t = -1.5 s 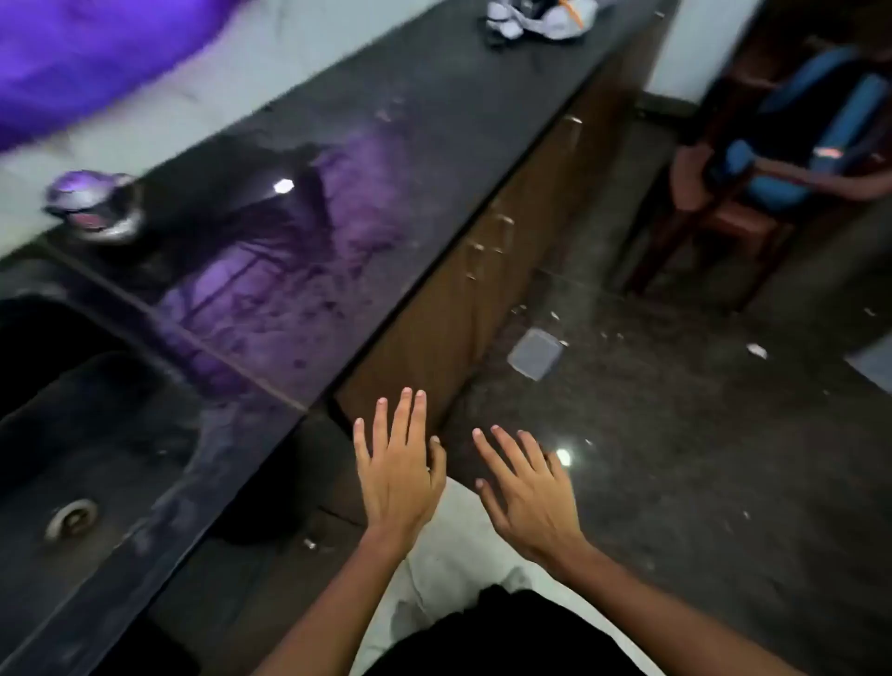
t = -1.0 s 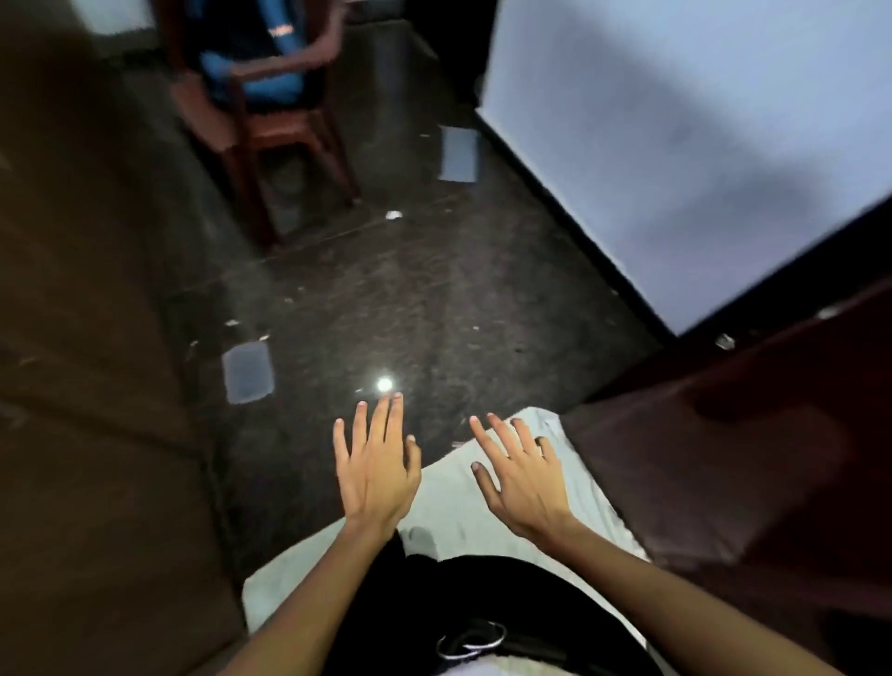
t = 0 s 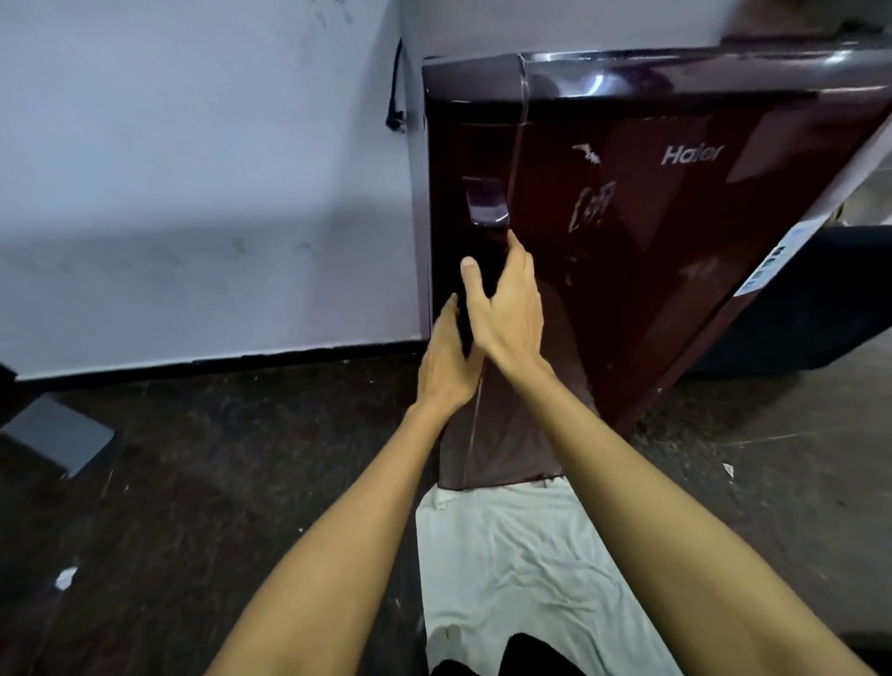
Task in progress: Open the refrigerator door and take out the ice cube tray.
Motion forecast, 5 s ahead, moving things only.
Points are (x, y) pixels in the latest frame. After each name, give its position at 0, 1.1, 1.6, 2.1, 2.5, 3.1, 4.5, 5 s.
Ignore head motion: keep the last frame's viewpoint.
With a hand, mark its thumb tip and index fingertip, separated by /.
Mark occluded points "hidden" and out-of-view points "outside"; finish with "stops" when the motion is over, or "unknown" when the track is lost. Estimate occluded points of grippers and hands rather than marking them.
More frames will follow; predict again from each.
maroon refrigerator door: (599, 258) (617, 287) (681, 358) (823, 458) outside outside (709, 374) (709, 374)
left hand: (488, 335)/(464, 301) (490, 409)/(474, 380) (637, 545)/(571, 490) outside/(823, 675) outside outside (562, 263)/(533, 246) (533, 142)/(494, 118)
right hand: (470, 258)/(512, 230) (533, 347)/(552, 329) (762, 627)/(837, 593) outside outside outside (662, 282)/(679, 252) (634, 125)/(647, 102)

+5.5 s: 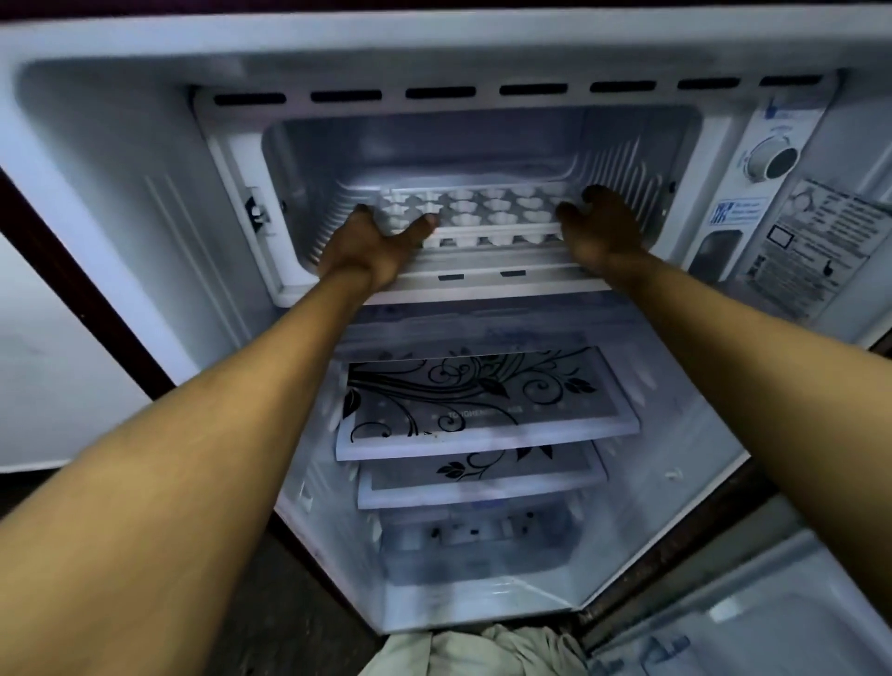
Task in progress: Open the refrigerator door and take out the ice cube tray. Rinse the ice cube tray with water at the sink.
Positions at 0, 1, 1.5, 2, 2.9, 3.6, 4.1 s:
white ice cube tray: (474, 217) outside hidden hidden hidden hidden hidden
left hand: (443, 203)/(386, 217) outside unknown

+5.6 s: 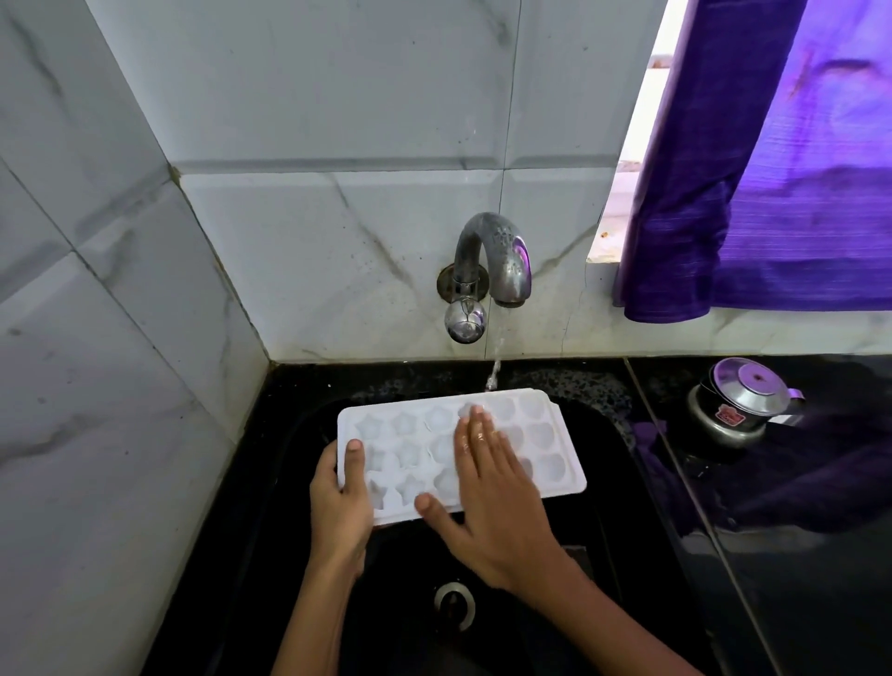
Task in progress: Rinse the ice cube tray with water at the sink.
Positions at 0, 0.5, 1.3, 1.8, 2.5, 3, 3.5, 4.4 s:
white ice cube tray: (459, 453) (448, 438) (487, 460) (505, 448) (543, 452) (552, 450) (524, 415) (543, 418)
left hand: (352, 438)/(362, 433) (344, 427)/(352, 421) (383, 438)/(394, 436) (392, 432)/(419, 434) (429, 426)/(451, 424) (435, 434)/(459, 429) (422, 421)/(435, 413) (430, 421)/(449, 409)
right hand: (421, 497)/(463, 411) (417, 491)/(445, 415) (475, 469)/(503, 405) (464, 474)/(476, 405) (453, 486)/(456, 414) (480, 473)/(498, 409) (474, 491)/(499, 427) (469, 483)/(487, 422)

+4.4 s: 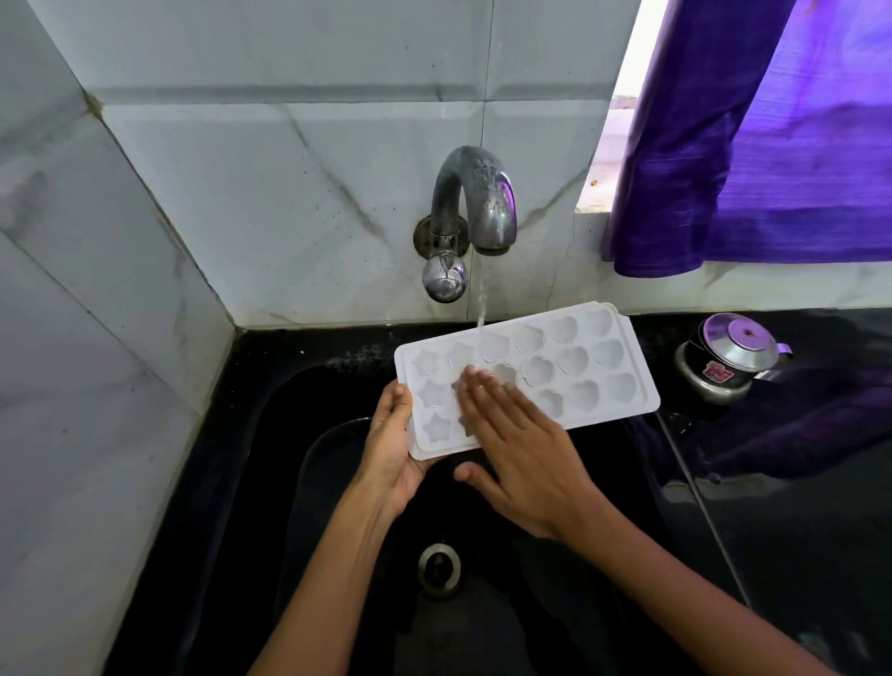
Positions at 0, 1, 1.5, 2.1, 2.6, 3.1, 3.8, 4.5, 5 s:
white ice cube tray: (525, 379) (460, 399) (421, 415) (426, 510) (432, 549) (416, 443) (417, 413) (444, 392) (462, 399)
left hand: (406, 386)/(427, 372) (342, 393)/(362, 385) (305, 407)/(326, 402) (299, 524)/(350, 518) (319, 572)/(336, 542) (305, 484)/(305, 444) (307, 450)/(309, 416) (331, 424)/(335, 391) (352, 427)/(354, 392)
right hand: (449, 449)/(467, 385) (442, 417)/(439, 361) (524, 381)/(532, 352) (553, 502)/(538, 500) (582, 548)/(549, 570) (419, 455)/(439, 389) (458, 422)/(490, 348) (433, 416)/(448, 346) (429, 425)/(440, 358)

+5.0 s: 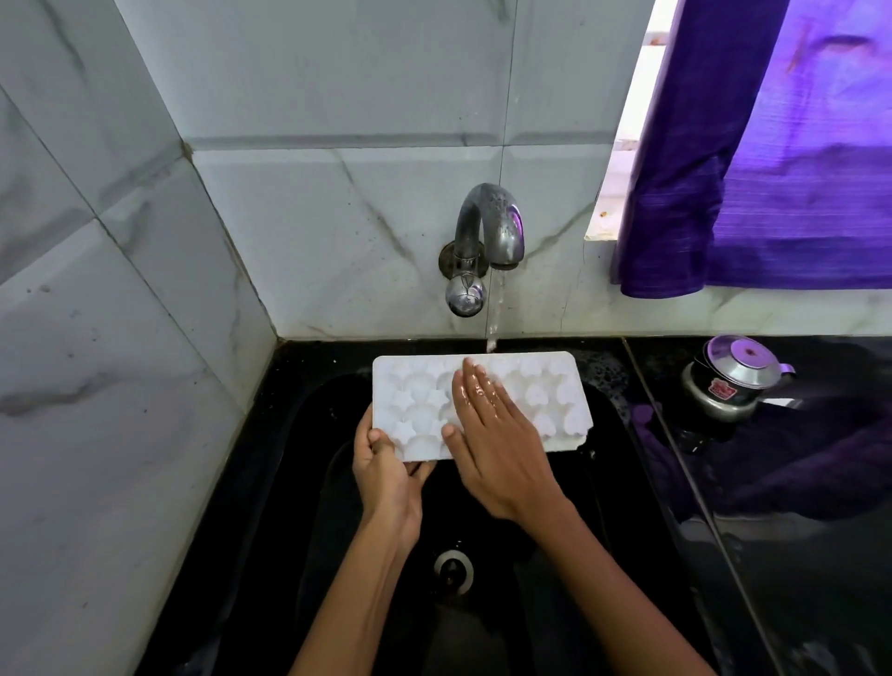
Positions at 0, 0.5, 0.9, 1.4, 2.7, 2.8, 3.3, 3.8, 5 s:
white ice cube tray: (481, 406) (520, 411) (539, 411) (555, 415) (549, 396) (522, 389) (434, 403) (446, 418) (429, 481)
left hand: (381, 425)/(384, 396) (412, 424)/(423, 397) (428, 419)/(442, 392) (445, 426)/(455, 401) (444, 394)/(453, 375) (418, 400)/(428, 379) (342, 427)/(347, 406) (350, 445)/(352, 420) (304, 484)/(323, 474)
right hand: (450, 423)/(462, 366) (464, 422)/(472, 364) (464, 414)/(481, 356) (455, 415)/(469, 372) (455, 417)/(447, 390) (455, 422)/(444, 387) (478, 405)/(508, 347) (550, 388)/(530, 392) (582, 488)/(543, 443)

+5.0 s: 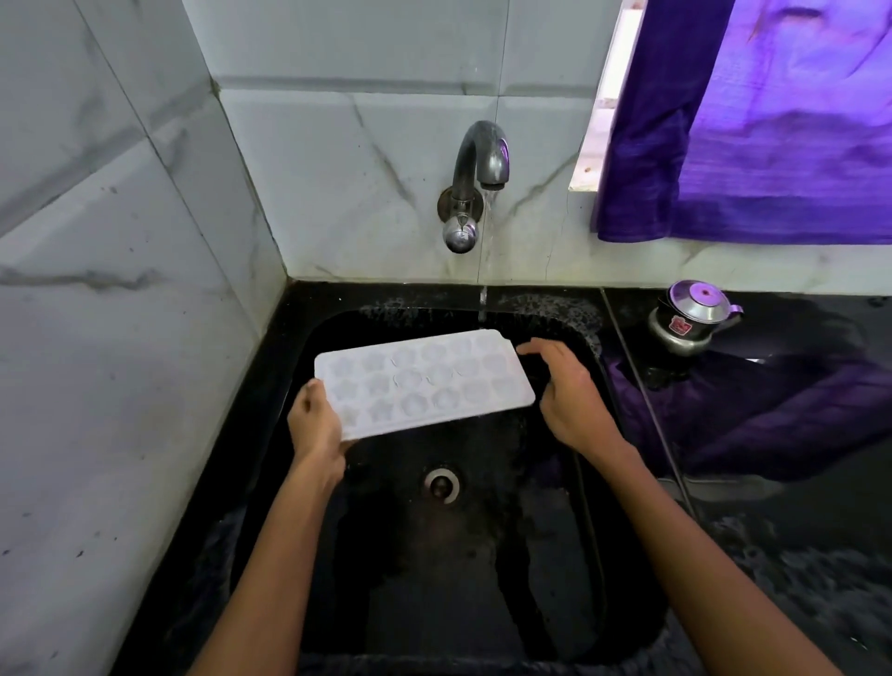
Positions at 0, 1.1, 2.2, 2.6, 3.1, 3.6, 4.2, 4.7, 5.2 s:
white ice cube tray: (424, 383) (408, 356) (415, 359) (421, 357) (413, 356) (402, 350) (403, 355) (405, 353) (393, 351)
left hand: (318, 377)/(334, 374) (308, 348)/(336, 346) (314, 351)/(342, 347) (320, 349)/(348, 347) (314, 353)/(344, 349) (305, 345)/(334, 341) (307, 350)/(338, 343) (307, 349)/(338, 342) (301, 363)/(328, 356)
right hand: (550, 386)/(520, 350) (462, 312)/(470, 306) (460, 323)/(473, 316) (464, 322)/(482, 317) (459, 320)/(477, 318) (455, 340)/(474, 328) (456, 346)/(475, 331) (456, 343)/(471, 326) (456, 335)/(474, 328)

